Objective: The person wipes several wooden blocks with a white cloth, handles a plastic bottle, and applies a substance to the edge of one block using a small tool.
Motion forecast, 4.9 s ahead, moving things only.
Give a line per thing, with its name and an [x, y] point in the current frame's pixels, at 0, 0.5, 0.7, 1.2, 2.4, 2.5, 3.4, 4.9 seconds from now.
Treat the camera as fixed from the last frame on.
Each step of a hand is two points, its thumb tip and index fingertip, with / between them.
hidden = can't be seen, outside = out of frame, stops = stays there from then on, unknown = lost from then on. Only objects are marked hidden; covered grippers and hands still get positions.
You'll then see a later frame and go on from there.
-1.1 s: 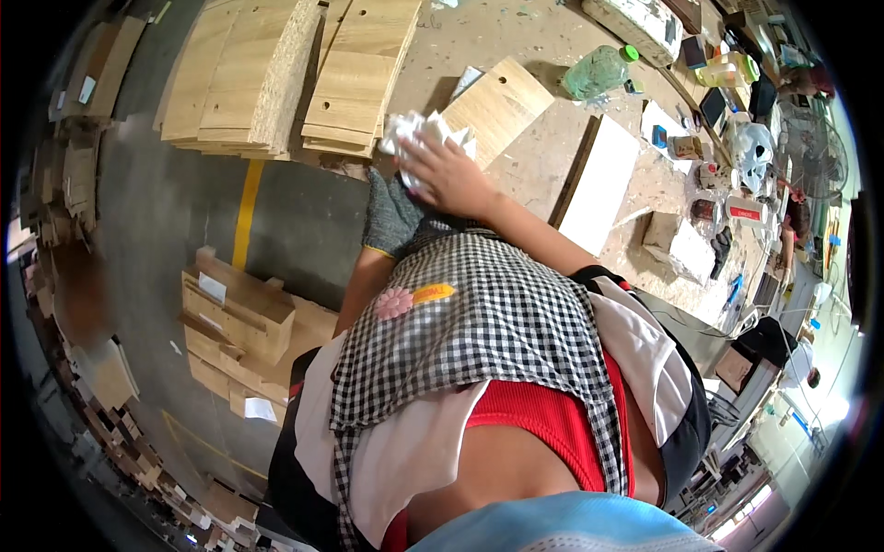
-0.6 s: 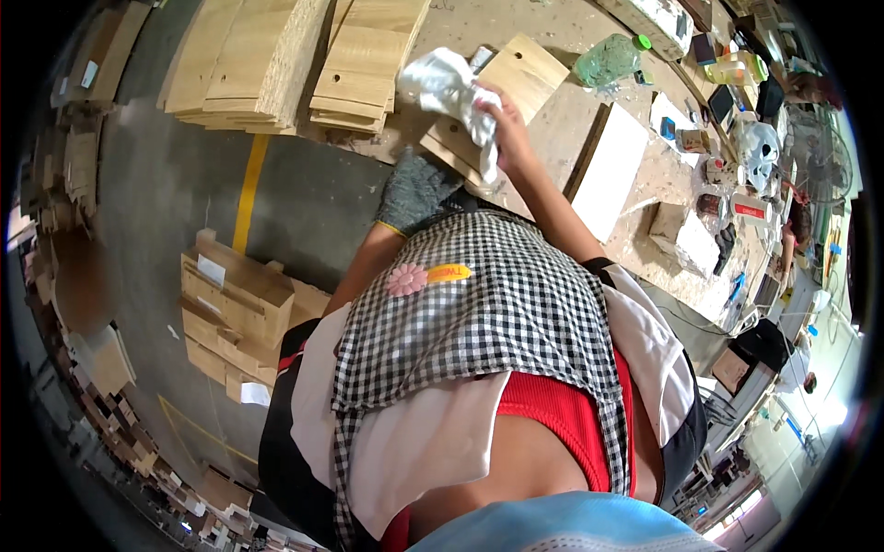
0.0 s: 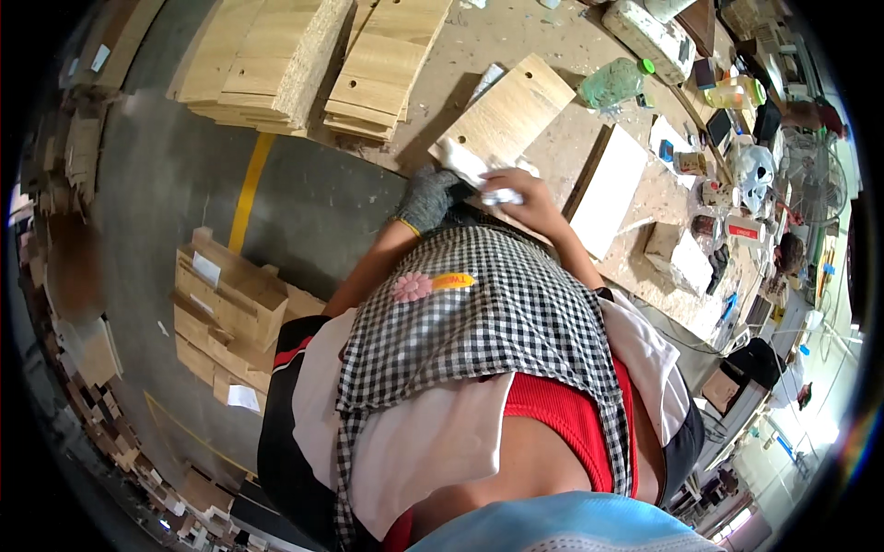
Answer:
white cloth: [479, 172] [578, 218] [580, 250] [562, 254] [504, 209] [504, 209] [469, 119] [471, 125]
light wooden board with holes: [501, 121] [422, 67] [374, 51] [400, 47] stops
light wooden board with holes: [609, 190] [609, 190] [609, 190] [605, 196] [493, 131] stops
left hand: [464, 184]/[463, 177] [388, 157]/[381, 140] [343, 146]/[343, 130] [524, 200]/[538, 174] [441, 164]/[442, 142] [434, 163]/[437, 140] [464, 197]/[460, 184] [458, 208]/[450, 166]
right hand: [504, 201]/[491, 183] [606, 210]/[605, 207] [599, 238]/[624, 236] [582, 255]/[595, 256] [510, 186]/[513, 178] [509, 186]/[512, 179] [473, 150]/[477, 123] [477, 145]/[472, 122]

